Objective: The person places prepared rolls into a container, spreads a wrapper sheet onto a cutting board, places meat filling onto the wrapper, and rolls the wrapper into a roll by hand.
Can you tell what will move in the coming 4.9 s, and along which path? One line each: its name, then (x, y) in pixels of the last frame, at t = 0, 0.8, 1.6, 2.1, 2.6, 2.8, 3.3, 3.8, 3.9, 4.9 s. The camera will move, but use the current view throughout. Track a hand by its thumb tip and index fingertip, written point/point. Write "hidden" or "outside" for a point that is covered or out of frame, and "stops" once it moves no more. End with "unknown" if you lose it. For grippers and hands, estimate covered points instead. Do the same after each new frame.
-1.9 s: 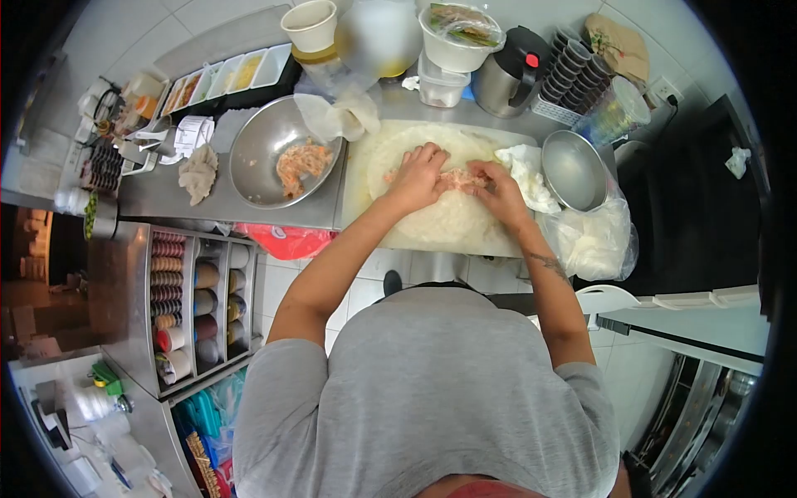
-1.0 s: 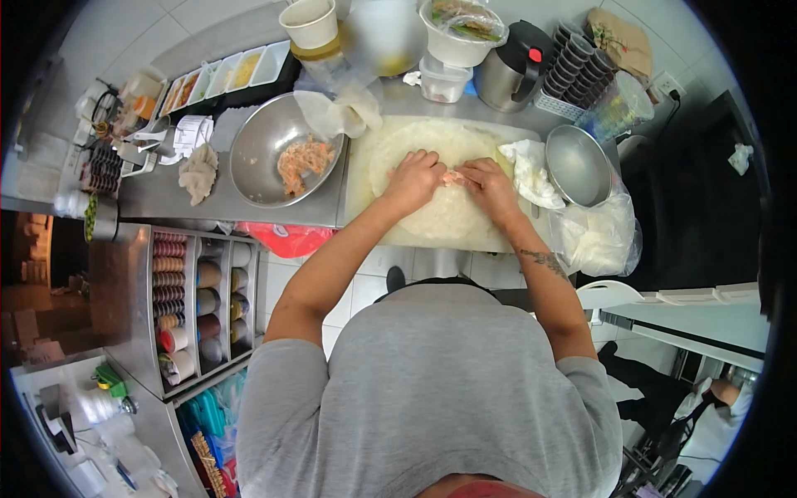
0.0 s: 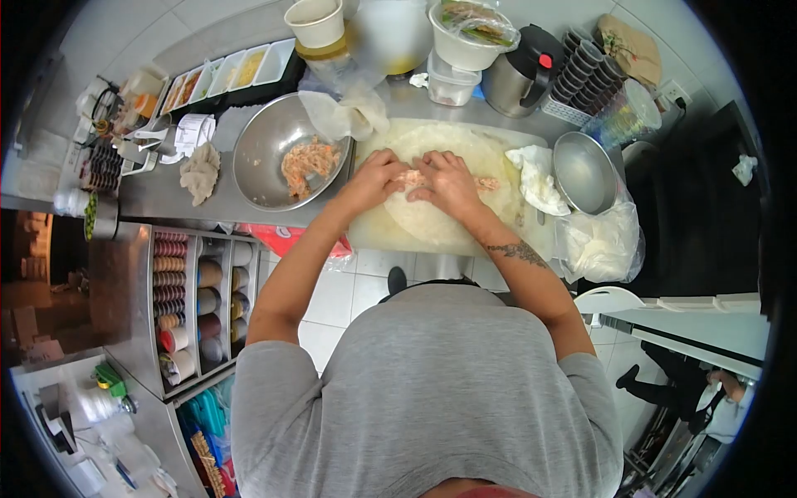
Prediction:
white wrapper sheet roll: (441, 184) (441, 184) (441, 184) (441, 184) (441, 184) (441, 184) (443, 186) (444, 185) (449, 178) (450, 161)
left hand: (399, 186)/(408, 170) (402, 178)/(406, 174) (394, 188)/(398, 169) (420, 187)/(422, 170) (404, 186)/(408, 173) (399, 187)/(402, 171) (428, 234)/(432, 230) (434, 189)/(432, 182) (442, 185)/(438, 168) (442, 151)/(446, 141)
right hand: (414, 195)/(414, 160) (469, 195)/(469, 168) (481, 198)/(477, 166) (467, 193)/(464, 171) (422, 186)/(419, 164) (426, 196)/(419, 166) (456, 195)/(455, 172) (472, 206)/(469, 176) (482, 191)/(479, 173) (437, 208)/(438, 175)

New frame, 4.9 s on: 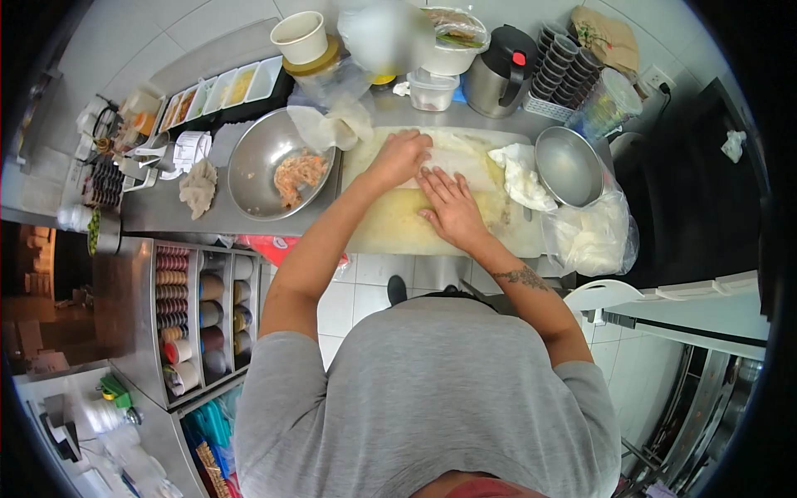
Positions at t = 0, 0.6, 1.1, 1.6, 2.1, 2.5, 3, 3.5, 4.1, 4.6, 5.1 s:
white wrapper sheet roll: (433, 164) (427, 174) (426, 174) (423, 178) (422, 180) (424, 181) (420, 181) (420, 180) (430, 176) (427, 170) (426, 165)
left hand: (424, 155)/(427, 145) (401, 190)/(407, 177) (392, 189)/(396, 173) (382, 191)/(384, 173) (401, 192)/(405, 173) (411, 194)/(416, 176) (372, 189)/(379, 170) (391, 192)/(396, 178) (408, 178)/(411, 170) (405, 179)/(419, 170) (406, 171)/(418, 158)
right hand: (422, 210)/(421, 178) (413, 194)/(412, 172) (408, 192)/(404, 171) (453, 194)/(451, 172) (426, 191)/(423, 170) (434, 194)/(430, 174) (456, 201)/(452, 175) (442, 199)/(437, 176) (461, 182)/(457, 173) (449, 182)/(436, 167) (436, 174)/(426, 157)

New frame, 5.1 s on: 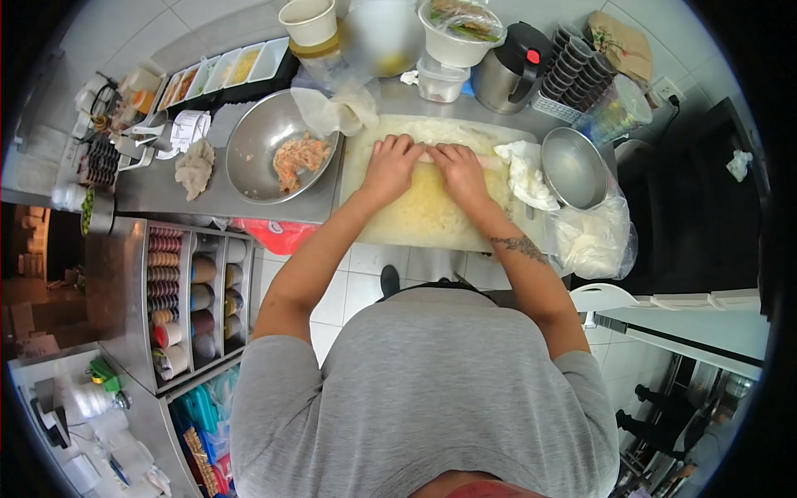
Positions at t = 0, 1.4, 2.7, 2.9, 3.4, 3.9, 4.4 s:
white wrapper sheet roll: (431, 156) (437, 151) (431, 145) (435, 146) (428, 139) (426, 133) (424, 127)
left hand: (410, 160)/(423, 148) (409, 157)/(423, 143) (407, 152)/(418, 138) (405, 150)/(416, 137) (402, 144)/(416, 128) (402, 136)/(414, 124) (411, 136)/(417, 118)
right hand: (440, 166)/(431, 147) (471, 160)/(459, 137) (439, 158)/(432, 137) (467, 159)/(463, 144) (456, 153)/(441, 134) (448, 146)/(435, 128) (429, 138)/(424, 119)

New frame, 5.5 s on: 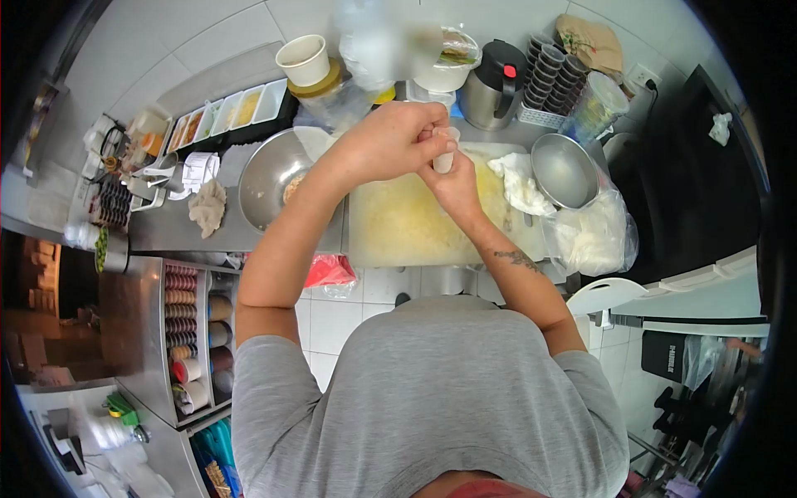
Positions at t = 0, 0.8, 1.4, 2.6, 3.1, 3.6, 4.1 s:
white wrapper sheet roll: (445, 156) (459, 170) (525, 206) (502, 185) (469, 185) (455, 191) (458, 199)
left hand: (449, 146)/(438, 132) (462, 158)/(452, 152) (511, 176)/(535, 166) (496, 157)/(518, 138) (427, 158)/(470, 137) (436, 146)/(464, 136) (453, 155)/(499, 130)
right hand: (412, 156)/(420, 147) (424, 166)/(429, 166) (506, 160)/(502, 174) (489, 129)/(481, 134) (450, 142)/(451, 150) (430, 163)/(431, 165) (433, 155)/(437, 159)

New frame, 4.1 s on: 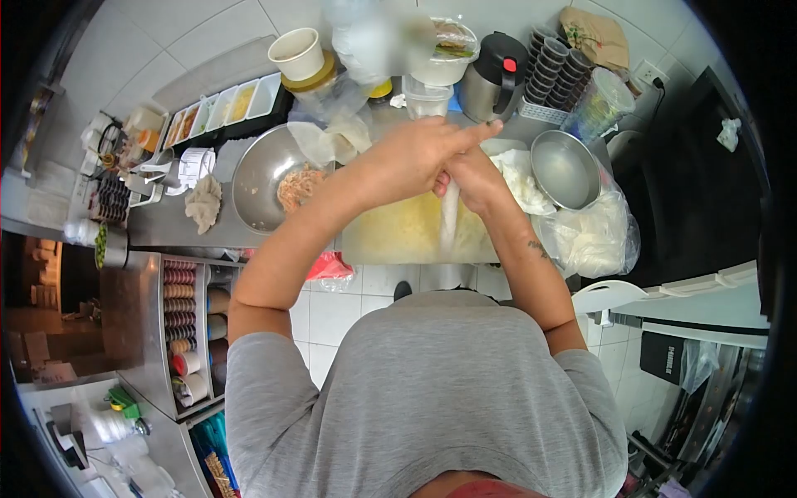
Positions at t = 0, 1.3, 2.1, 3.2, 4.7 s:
white wrapper sheet roll: (450, 202) (439, 181) (422, 185) (429, 186) (418, 185)
left hand: (445, 155)/(494, 130) (423, 203)/(420, 190) (446, 190)/(440, 163) (420, 172)/(424, 163) (412, 197)/(421, 176)
right hand: (425, 154)/(429, 159) (489, 165)/(481, 154) (459, 192)/(460, 172) (445, 199)/(441, 180) (443, 197)/(441, 179)

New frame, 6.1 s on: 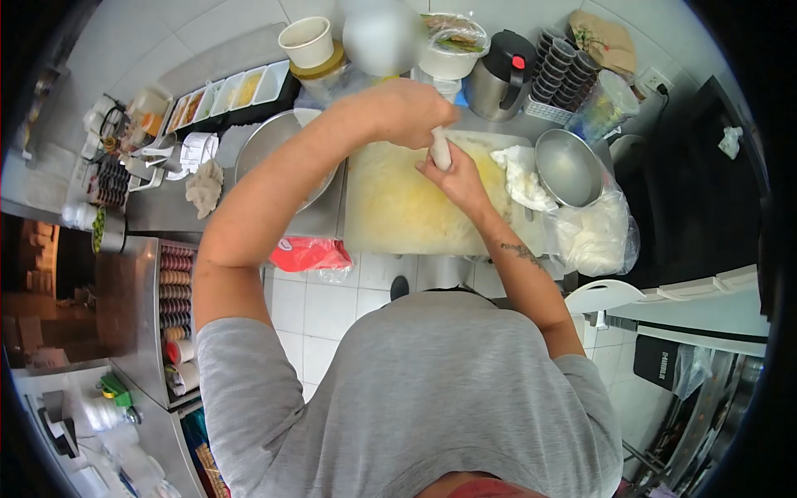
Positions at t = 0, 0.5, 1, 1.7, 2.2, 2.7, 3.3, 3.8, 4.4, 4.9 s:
white wrapper sheet roll: (441, 149) (444, 149) (439, 153) (423, 155) (425, 165) (434, 171) (519, 179) (532, 178) (466, 165) (441, 186)
left hand: (422, 142)/(432, 126) (446, 136)/(447, 125) (421, 123)/(429, 114) (415, 129)/(419, 117) (394, 157)/(420, 137) (418, 160)/(438, 146) (532, 163)/(543, 163) (549, 120)/(562, 125) (469, 139)/(496, 126) (435, 161)/(478, 110)
right hand: (420, 164)/(431, 158) (411, 142)/(418, 144) (409, 131)/(409, 133) (397, 158)/(408, 130) (400, 143)/(404, 151) (409, 145)/(407, 150) (490, 159)/(502, 175) (517, 142)/(523, 163) (442, 162)/(442, 163) (426, 141)/(423, 149)

